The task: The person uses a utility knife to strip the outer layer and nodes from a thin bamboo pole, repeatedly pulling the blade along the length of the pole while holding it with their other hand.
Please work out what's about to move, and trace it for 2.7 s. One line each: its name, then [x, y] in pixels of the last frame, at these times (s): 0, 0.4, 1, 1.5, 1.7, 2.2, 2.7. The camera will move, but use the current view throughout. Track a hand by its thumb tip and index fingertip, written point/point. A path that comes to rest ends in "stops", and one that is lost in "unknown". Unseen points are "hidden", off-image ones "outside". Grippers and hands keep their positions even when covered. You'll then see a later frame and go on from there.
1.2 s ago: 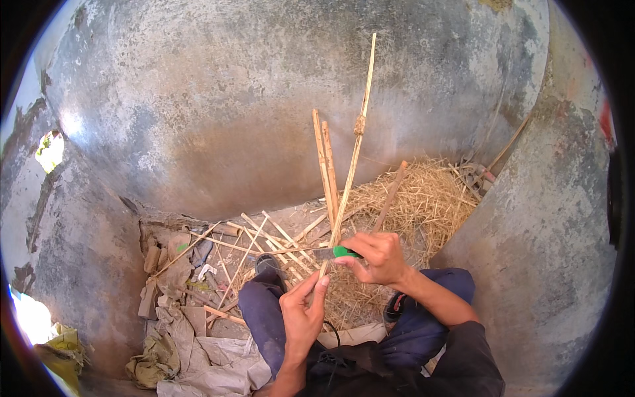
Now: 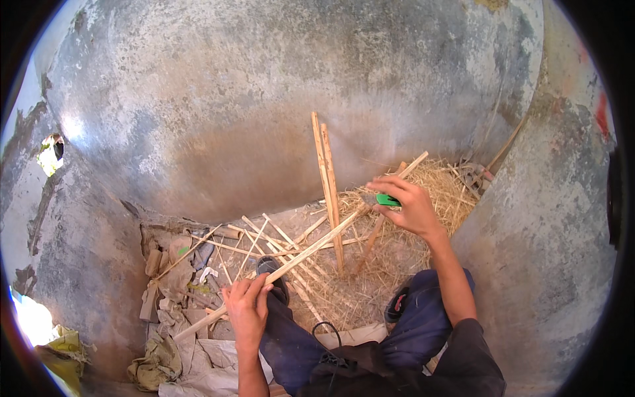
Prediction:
thin bamboo pole: [303, 255] [254, 270] [187, 160] [309, 122] [347, 130] [356, 134] [360, 136]
green utility knife: [385, 200] [383, 212] [352, 236] [384, 198] [351, 237] [333, 264] hidden
left hand: [268, 287]/[264, 276] [243, 280]/[234, 265] [322, 241]/[320, 223] [287, 245]/[300, 251] [304, 260]/[312, 265] [324, 269]/[322, 283] [321, 263]/[326, 282]
right hand: [376, 208]/[373, 190] [371, 221]/[378, 217] [332, 240]/[328, 244] [385, 205]/[375, 199] [346, 246]/[351, 233] [332, 273]/[334, 257] unknown

